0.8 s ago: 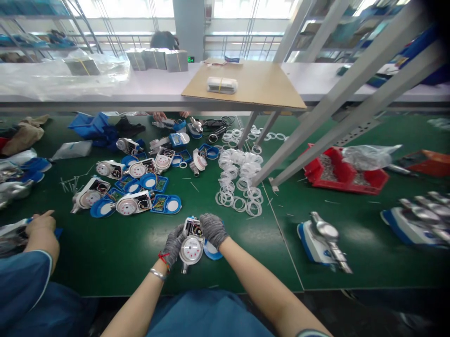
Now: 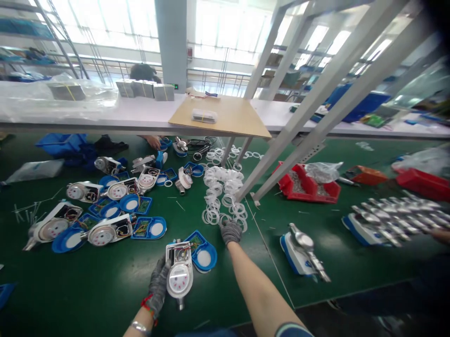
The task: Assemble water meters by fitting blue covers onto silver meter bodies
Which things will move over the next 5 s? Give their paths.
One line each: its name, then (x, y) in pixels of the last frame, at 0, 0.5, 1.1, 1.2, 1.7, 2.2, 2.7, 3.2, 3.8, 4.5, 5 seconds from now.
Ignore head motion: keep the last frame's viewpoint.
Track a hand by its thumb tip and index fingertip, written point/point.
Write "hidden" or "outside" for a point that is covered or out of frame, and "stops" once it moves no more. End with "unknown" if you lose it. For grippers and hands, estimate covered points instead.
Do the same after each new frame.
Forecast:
silver water meter body with white housing: (179, 269) (179, 269) (177, 273) (177, 273) (182, 270) (179, 274) (177, 277) (169, 281) (169, 280) (167, 279) (166, 288)
blue meter cover with white lid: (201, 253) (201, 253) (201, 253) (201, 253) (203, 244) (202, 248) (192, 256) (186, 259) (184, 259) (178, 263) (171, 267)
white plastic gasket ring: (226, 222) (180, 276) (178, 280) (178, 280) hidden hidden hidden hidden hidden hidden hidden
right hand: (223, 222)/(226, 223) (190, 262)/(190, 269) (186, 263)/(186, 270) (186, 263)/(185, 270) (209, 243)/(214, 236) (208, 243)/(205, 247) (196, 246)/(193, 237) (182, 251)/(186, 235) (179, 254)/(186, 237) (173, 261)/(182, 238) (163, 281)/(174, 249)

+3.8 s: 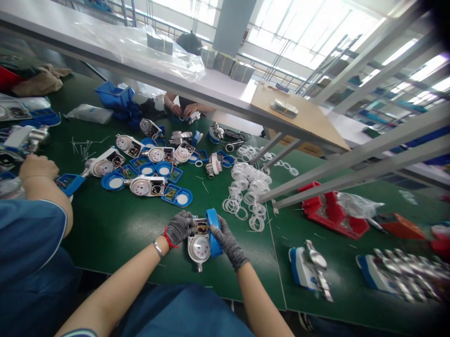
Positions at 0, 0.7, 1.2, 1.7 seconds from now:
blue meter cover with white lid: (214, 232) (206, 233) (199, 234) (199, 237)
left hand: (198, 229)/(195, 228) (195, 224)/(194, 225) (189, 230)/(192, 224) (194, 231)/(189, 220)
right hand: (212, 226)/(215, 215) (205, 229)/(211, 215) (191, 242)/(203, 221) (198, 228)/(202, 219)

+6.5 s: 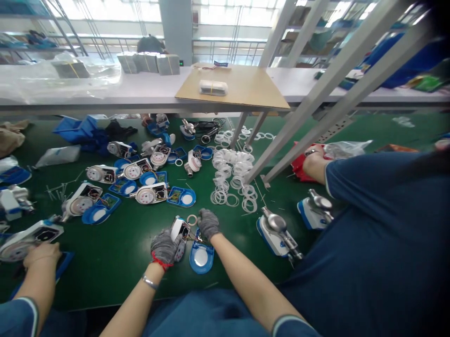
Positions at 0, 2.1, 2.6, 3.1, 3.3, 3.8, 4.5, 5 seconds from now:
silver water meter body with white housing: (177, 240) (179, 236) (190, 245) (198, 244) (198, 243) (198, 244) stops
blue meter cover with white lid: (202, 253) (202, 253) (202, 253) (202, 253) (202, 253) (202, 253) (202, 253) (210, 244)
white plastic gasket ring: hidden hidden hidden (236, 198) (238, 198) (198, 252) (195, 253) hidden
right hand: (200, 220)/(200, 215) (184, 225)/(188, 226) (199, 221)/(202, 227) (225, 198)/(224, 201) (236, 198)/(233, 202) (206, 242)/(204, 245) (203, 240)/(201, 246) (213, 236)/(217, 227)

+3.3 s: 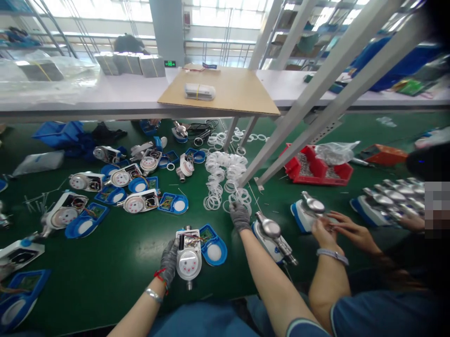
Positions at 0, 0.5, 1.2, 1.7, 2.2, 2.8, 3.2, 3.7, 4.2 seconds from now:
silver water meter body with white housing: (188, 256) (189, 256) (187, 258) (188, 260) (187, 261) (184, 264) (184, 262) (185, 261) (180, 264)
blue meter cover with white lid: (212, 246) (212, 246) (212, 246) (206, 247) (202, 245) (196, 244) (192, 239) (195, 247) (192, 248)
white plastic gasket ring: (230, 206) (189, 265) (186, 266) hidden hidden hidden hidden hidden hidden
left hand: (180, 238)/(183, 237) (185, 261)/(183, 256) (179, 258)/(182, 261) (197, 243)/(193, 229) (190, 242)/(187, 232) (187, 241)/(184, 232) (183, 245)/(183, 233) (184, 246)/(182, 233) (175, 252)/(179, 245)
right hand: (228, 206)/(225, 210) (197, 254)/(196, 256) (194, 252)/(192, 257) (204, 246)/(208, 237) unknown

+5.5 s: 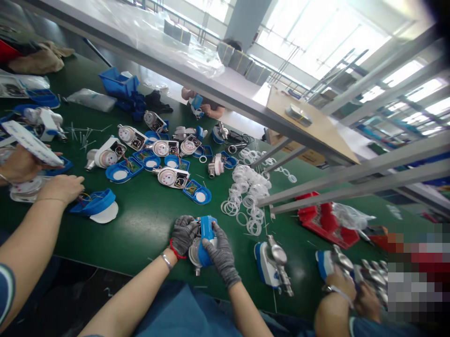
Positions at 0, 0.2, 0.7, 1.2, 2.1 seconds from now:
left hand: (199, 223)/(196, 217) (198, 222)/(196, 217) (199, 222)/(197, 216) (194, 228)/(197, 223) (194, 235)/(193, 223)
right hand: (205, 239)/(214, 223) (212, 239)/(217, 222) (210, 238)/(216, 222) (195, 246)/(207, 227) (197, 246)/(207, 228)

